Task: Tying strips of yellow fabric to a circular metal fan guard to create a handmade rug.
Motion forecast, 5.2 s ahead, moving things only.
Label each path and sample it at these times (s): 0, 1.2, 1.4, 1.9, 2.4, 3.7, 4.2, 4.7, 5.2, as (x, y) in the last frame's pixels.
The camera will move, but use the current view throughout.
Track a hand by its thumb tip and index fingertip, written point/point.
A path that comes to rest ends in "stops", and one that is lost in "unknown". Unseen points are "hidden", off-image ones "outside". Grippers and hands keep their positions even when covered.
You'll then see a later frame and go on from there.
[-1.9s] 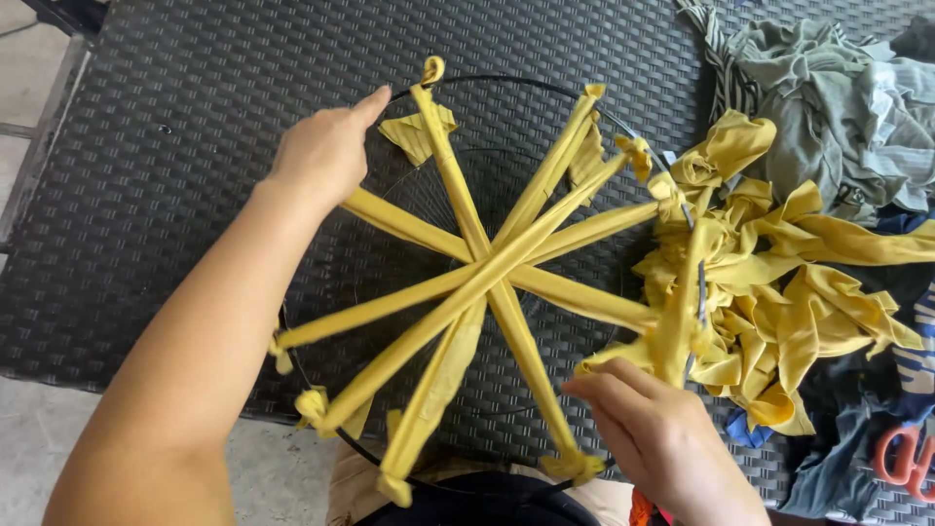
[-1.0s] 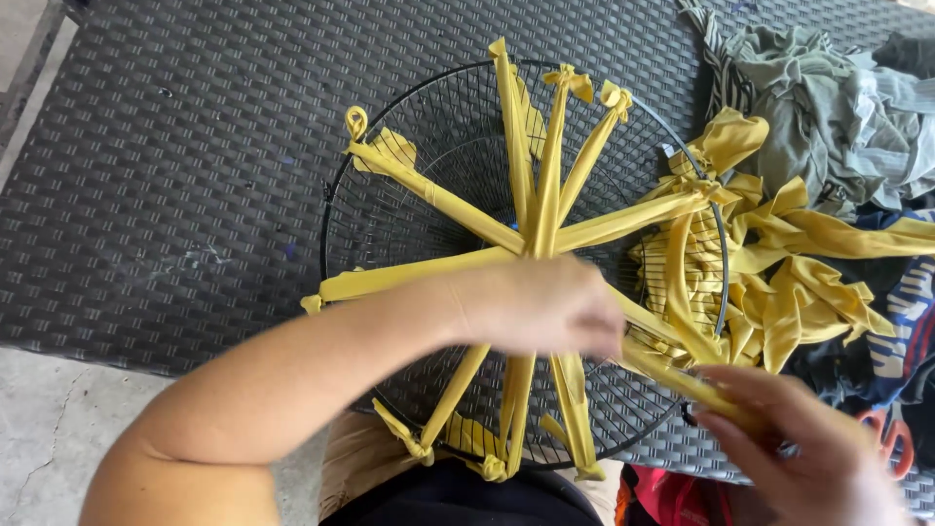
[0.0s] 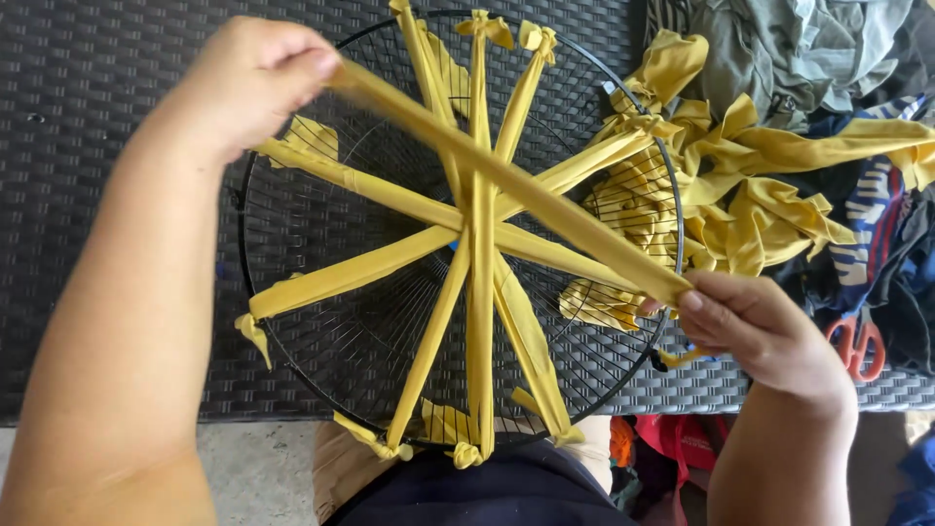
round black wire fan guard with tied yellow strips: (462, 231) (462, 231) (462, 231) (462, 231) (462, 231) (462, 231) (480, 219) (488, 224) (488, 231)
long yellow fabric strip: (511, 183) (488, 202) (537, 264) (581, 349) (582, 345) (407, 136) (386, 151) (382, 145) (400, 146)
left hand: (349, 68)/(355, 82) (560, 111)/(532, 104) (503, 61)/(477, 67) (468, 207)/(475, 202) (447, 180)/(454, 179) (301, 5)/(304, 3) (316, 61)/(329, 57) (328, 68)/(335, 71) (304, 18)/(317, 26)
right hand: (684, 304)/(655, 315) (580, 169)/(576, 63) (608, 197)/(575, 209) (491, 228)/(476, 235) (499, 249)/(485, 248) (368, 80)/(376, 76) (356, 95)/(359, 77) (354, 93)/(359, 71) (404, 103)/(415, 83)

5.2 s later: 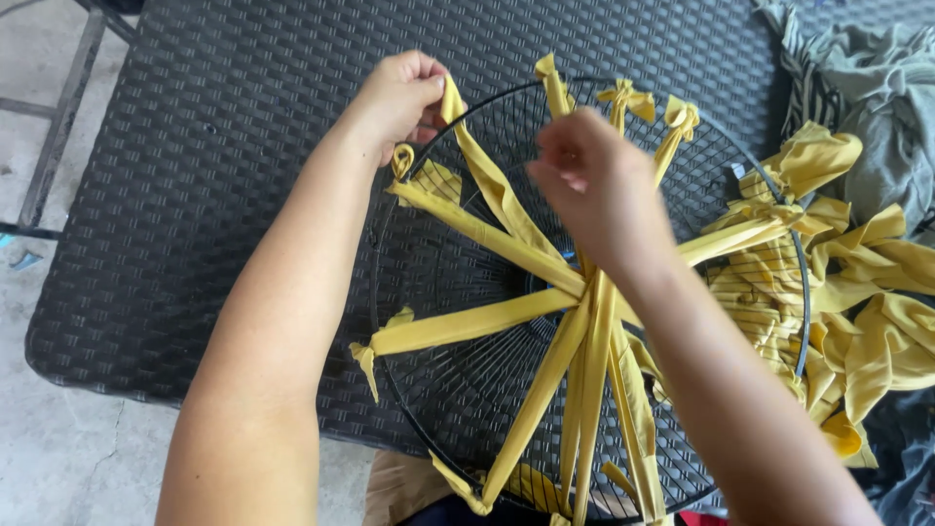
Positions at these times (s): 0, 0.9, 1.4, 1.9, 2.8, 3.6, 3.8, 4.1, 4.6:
long yellow fabric strip: (504, 202) (524, 210) (521, 220) (489, 207) (500, 214) (496, 212) stops
left hand: (439, 79)/(448, 86) (445, 51)/(454, 54) (440, 44)/(454, 47) (446, 111)/(449, 108) (457, 136)/(465, 129) (452, 124)/(472, 116) (458, 128)/(476, 118) (468, 130)/(477, 125) (465, 128)/(476, 128)
right hand: (530, 176)/(545, 159) (716, 447)/(724, 429) (701, 479)/(724, 489) (553, 205)/(562, 202) (472, 149)/(481, 144) (490, 142)/(504, 149) (483, 133)/(493, 140) (489, 123)/(490, 132) (485, 123)/(490, 129)

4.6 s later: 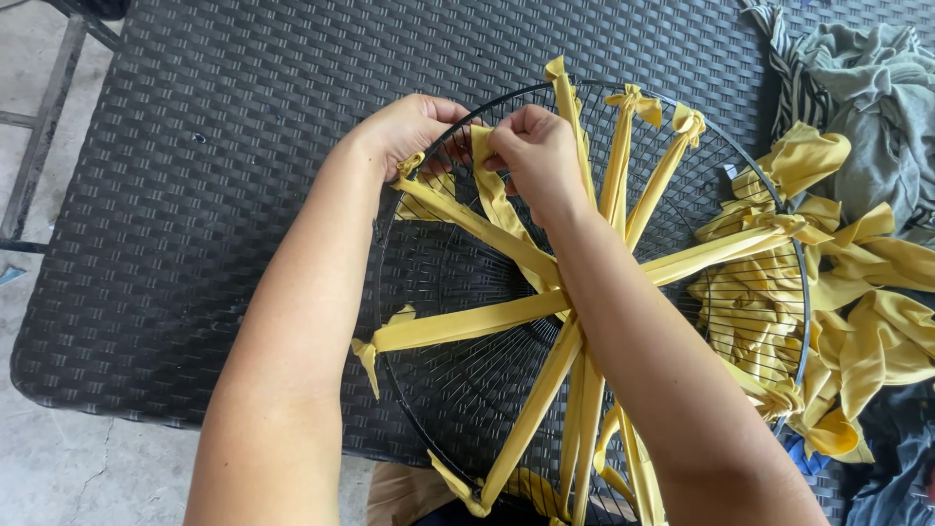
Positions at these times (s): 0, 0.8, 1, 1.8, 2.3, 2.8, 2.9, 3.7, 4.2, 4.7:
round black wire fan guard with tied yellow strips: (590, 301) (598, 303) (597, 303) (604, 301) (610, 304) (597, 294) (597, 294) (599, 286) (567, 267) (562, 273)
long yellow fabric strip: (500, 212) (500, 213) (500, 213) (500, 217) (500, 225) (504, 214) (507, 209) (512, 206) (625, 356) (615, 385)
left hand: (471, 134)/(482, 134) (473, 136)/(477, 127) (473, 135)/(475, 121) (474, 136)/(477, 138) (470, 152)/(472, 158) (447, 97)/(446, 104) (464, 116)/(459, 112) (456, 117)/(463, 114) (453, 76)/(453, 80) (462, 61)/(461, 80)
right hand: (492, 129)/(497, 134) (484, 139)/(488, 140) (482, 140)/(487, 141) (482, 138)/(487, 143) (473, 144)/(477, 148) (653, 225)/(660, 215) (749, 289)/(757, 280) (637, 447)/(614, 418) (722, 502)/(717, 484) (665, 503)/(664, 485)

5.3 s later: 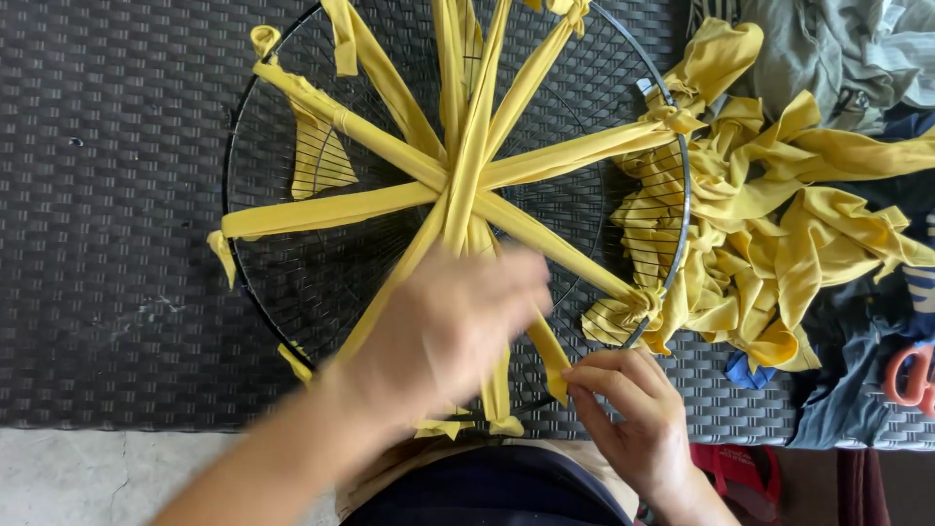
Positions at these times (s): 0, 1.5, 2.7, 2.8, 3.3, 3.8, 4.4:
round black wire fan guard with tied yellow strips: (459, 190) (446, 182) (458, 189) (459, 189) (441, 193) (421, 184) (396, 175)
long yellow fabric strip: (545, 343) (496, 267) (516, 278) (516, 276) (517, 287) (501, 286) (481, 277)
wide yellow fabric strip: (862, 155) (862, 155) (862, 155) (862, 155) (862, 155) (901, 104) (871, 142)
left hand: (511, 285)/(526, 285) (561, 358)/(561, 353) (593, 401)/(587, 394) (592, 400)/(590, 394) (597, 405)/(595, 408) (565, 402)/(563, 407) (543, 387)/(543, 386)
right hand: (575, 392)/(573, 376) (576, 375)/(564, 361) (607, 414)/(606, 409) (638, 400)/(636, 397) (757, 216)/(761, 197) (917, 128)/(900, 112) outside

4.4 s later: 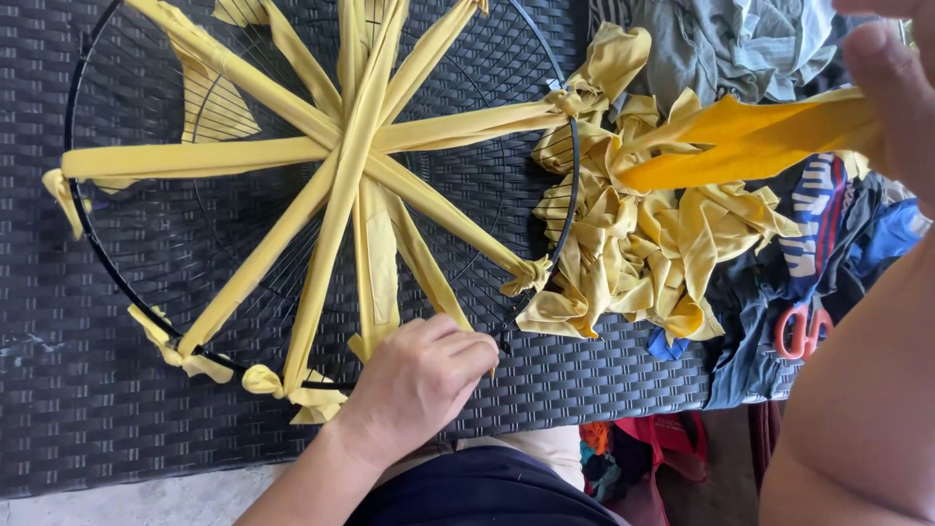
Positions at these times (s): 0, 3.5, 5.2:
round black wire fan guard with tied yellow strips: (324, 150) (333, 133) (337, 132)
wide yellow fabric strip: (760, 139) (795, 147) (730, 87)
narrow yellow fabric strip: hidden (768, 215) (594, 304)
left hand: (484, 367)/(484, 366) (495, 350)/(493, 346) (495, 345)/(492, 342)
right hand: (842, 54)/(844, 5) (934, 226)/(821, 278) outside/(915, 53)

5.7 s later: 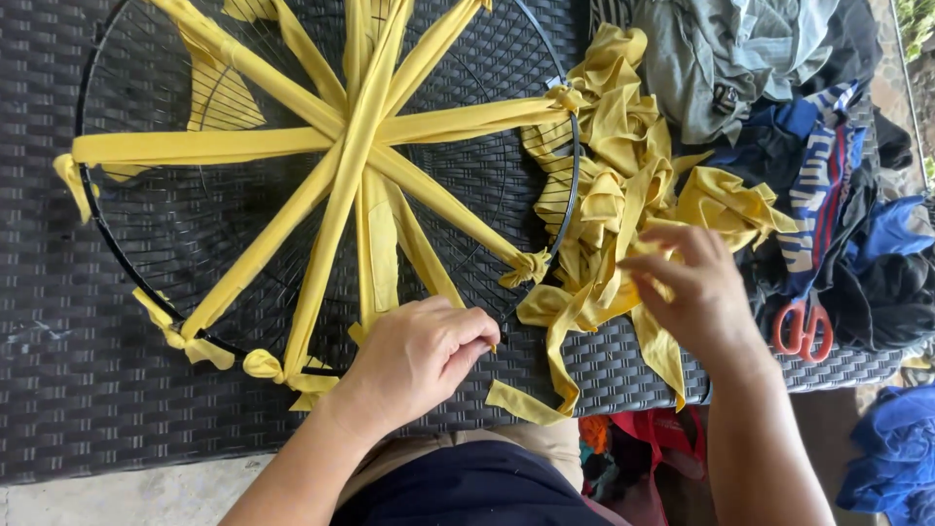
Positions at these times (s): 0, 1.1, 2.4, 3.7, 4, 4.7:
narrow yellow fabric strip: (584, 307) (548, 313) (506, 353) (500, 362) (497, 354) (508, 338)
left hand: (489, 346)/(485, 344) (490, 352)/(500, 310) (482, 359)/(491, 338) (473, 330)/(470, 327) (476, 311)/(456, 312) (494, 377)/(485, 368)
right hand: (640, 266)/(635, 251) (509, 333)/(515, 330) (507, 331)/(513, 317) (488, 388)/(485, 378) (489, 393)/(486, 384) (494, 382)/(496, 369)

